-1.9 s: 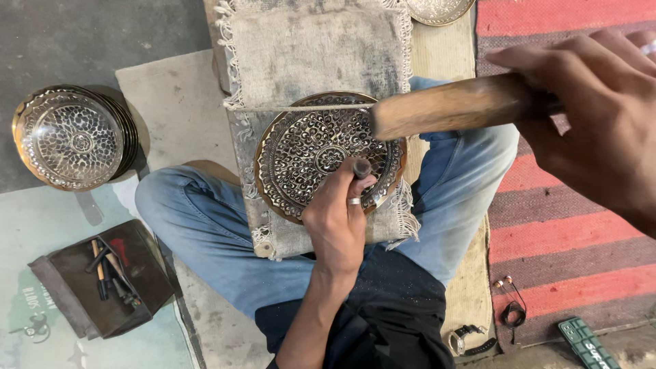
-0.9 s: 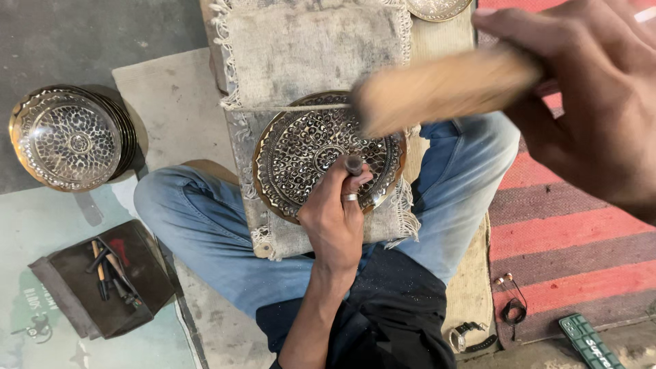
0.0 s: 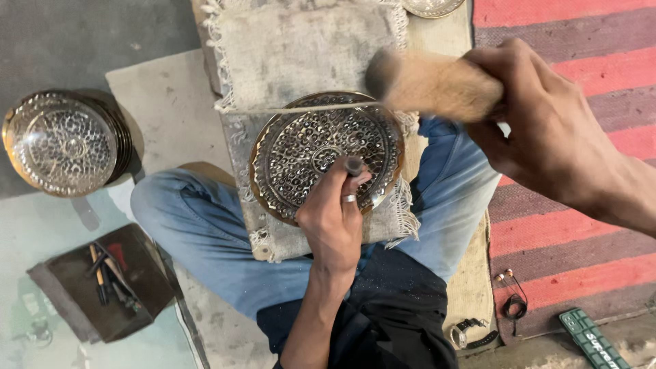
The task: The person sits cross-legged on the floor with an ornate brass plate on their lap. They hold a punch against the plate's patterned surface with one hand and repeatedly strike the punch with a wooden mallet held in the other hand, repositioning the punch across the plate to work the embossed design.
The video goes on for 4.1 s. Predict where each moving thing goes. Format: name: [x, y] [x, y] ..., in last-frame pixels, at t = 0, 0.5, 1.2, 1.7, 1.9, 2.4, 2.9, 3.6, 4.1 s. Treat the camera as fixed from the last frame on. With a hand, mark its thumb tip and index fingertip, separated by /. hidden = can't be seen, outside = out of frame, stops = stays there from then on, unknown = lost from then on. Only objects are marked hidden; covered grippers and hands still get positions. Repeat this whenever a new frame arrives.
wooden mallet stick: [461, 90] [455, 115] [445, 110] [446, 111] [446, 116] [481, 74] [467, 96] [454, 88] [445, 100]
metal punch: [353, 166] [352, 174] [351, 166] [350, 163] [342, 167] stops
right hand: [480, 120]/[458, 78] [477, 116]/[462, 74] [458, 112]/[463, 67] [469, 112]/[472, 79] [465, 110]/[461, 82] [490, 79]/[483, 31] [489, 95]/[452, 65] [487, 85]/[444, 47] [472, 99]/[450, 71]

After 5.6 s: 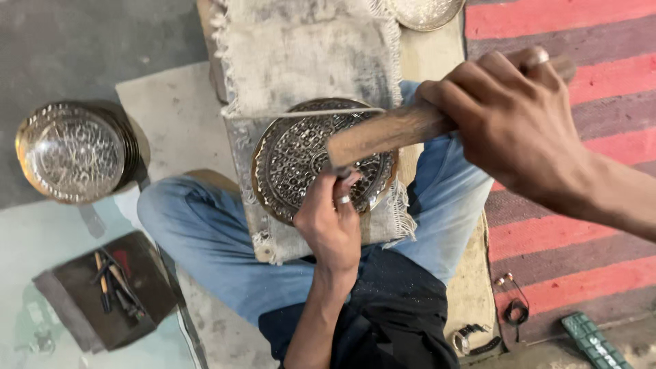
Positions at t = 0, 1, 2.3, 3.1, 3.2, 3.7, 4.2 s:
wooden mallet stick: [436, 116] [411, 105] [424, 102] [407, 102] [422, 103] [410, 78] [426, 99]
metal punch: [343, 172] hidden hidden [327, 177] [327, 176] [329, 170] [333, 177]
left hand: [343, 183]/[342, 159] [332, 181]/[330, 169] [338, 195]/[330, 171] [334, 197]/[334, 167] [335, 189]/[333, 164] [336, 191]/[335, 165] [338, 196]/[333, 163]
right hand: [459, 111]/[431, 81] [448, 93]/[406, 51] [449, 101]/[414, 60] [438, 92]/[408, 76] [441, 93]/[406, 76] [437, 100]/[411, 64] [437, 98]/[414, 70]

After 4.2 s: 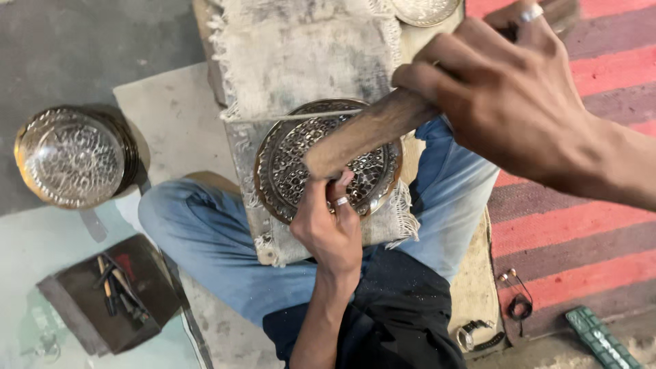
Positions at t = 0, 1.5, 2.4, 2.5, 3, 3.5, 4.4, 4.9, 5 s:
wooden mallet stick: [425, 97] [455, 84] [467, 89] [455, 81] [455, 94] [437, 93] [444, 109] [463, 70] [462, 79]
metal punch: [333, 177] [330, 165] [333, 173] [330, 166] [333, 173] [329, 166] [332, 167] [309, 181] [310, 180]
left hand: [339, 196]/[333, 163] [333, 176]/[334, 157] [334, 176]/[337, 159] [332, 175]/[334, 159] [333, 182]/[336, 163] [326, 180]/[331, 158] [331, 175]/[335, 160] [324, 175]/[316, 168] [325, 177]/[317, 169]
right hand: [437, 96]/[413, 68] [490, 74]/[458, 37] [495, 87]/[461, 52] [482, 89]/[462, 50] [489, 89]/[481, 57] [491, 90]/[471, 68] [497, 97]/[465, 71] [510, 59]/[499, 36] [517, 48]/[489, 30]

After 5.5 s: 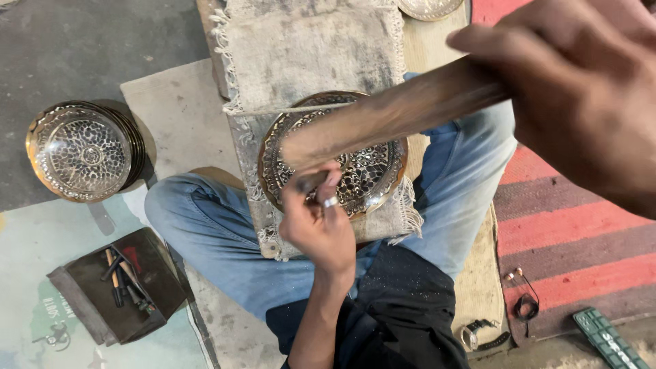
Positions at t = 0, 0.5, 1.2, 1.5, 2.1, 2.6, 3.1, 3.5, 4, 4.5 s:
wooden mallet stick: [456, 85] [479, 53] [585, 77] [531, 99] [470, 142] [560, 128] [460, 146] [446, 146] [489, 128] [445, 152]
metal punch: [312, 181] [295, 180] [353, 166] [361, 160] [362, 164] [366, 165] [368, 168] [362, 169] [367, 169] [362, 172]
left hand: [328, 174]/[318, 164] [325, 175]/[309, 173] [351, 183]/[356, 151] [346, 170]/[363, 151] [343, 166]/[356, 146] [347, 176]/[362, 152] [336, 176]/[363, 152] [333, 178]/[360, 151] stops
right hand: [505, 74]/[477, 37] [503, 104]/[519, 29] [503, 163]/[532, 105] [482, 161]/[513, 127] [497, 151]/[507, 115] [474, 172]/[490, 142] [473, 151]/[484, 111] [458, 148]/[466, 115] [461, 153]/[465, 125] [456, 158]/[458, 129]

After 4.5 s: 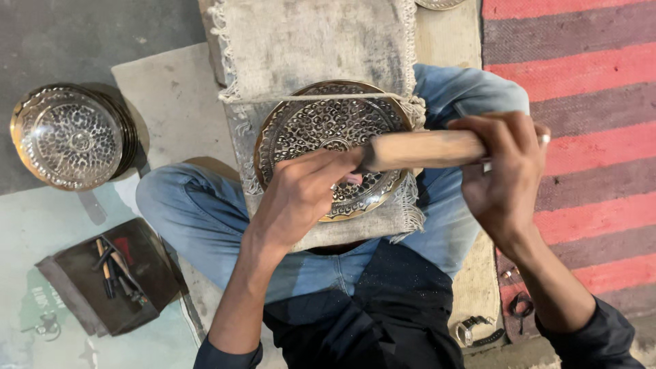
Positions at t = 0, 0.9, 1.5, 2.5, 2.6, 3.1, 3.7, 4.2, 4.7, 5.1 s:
wooden mallet stick: [449, 148] [508, 111] [516, 123] [492, 133] [452, 146] [504, 119] [470, 145] [468, 149] [467, 146] [526, 119]
metal punch: [363, 166] [371, 158] [351, 177] [374, 169] [368, 171] [374, 168] [375, 169] [371, 171] [372, 169] [374, 160]
right hand: [460, 154]/[464, 124] [469, 146]/[501, 113] [472, 146]/[504, 111] [479, 148]/[475, 108] [467, 148]/[469, 108] [452, 153]/[465, 135] [458, 160]/[474, 125] [464, 166]/[470, 131] [482, 155]/[487, 133] [474, 139]/[516, 94]

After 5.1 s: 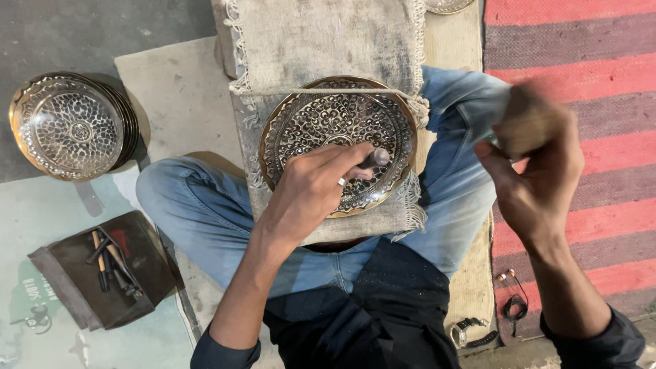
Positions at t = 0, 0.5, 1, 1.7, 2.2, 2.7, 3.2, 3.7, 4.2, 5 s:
wooden mallet stick: [527, 123] [570, 95] [463, 142] [457, 142] [533, 109] [559, 52] [433, 93] [403, 100] [419, 107] [419, 106]
metal punch: [376, 159] [374, 158] [373, 159] [375, 161] [380, 159] [319, 167] [328, 177] stops
left hand: [343, 166]/[368, 143] [350, 168]/[368, 145] [344, 170]/[366, 147] [339, 171]/[369, 146] [339, 169]/[371, 142] [342, 172]/[328, 167] [333, 182]/[335, 169] [330, 189]/[329, 166] stops
right hand: [475, 141]/[518, 98] [480, 140]/[509, 103] [474, 154]/[475, 128] [472, 145]/[480, 119] [455, 148]/[476, 131] [499, 114]/[531, 54] [469, 77]/[423, 32] [450, 102]/[411, 72] [449, 100]/[424, 67] [461, 112]/[442, 79]

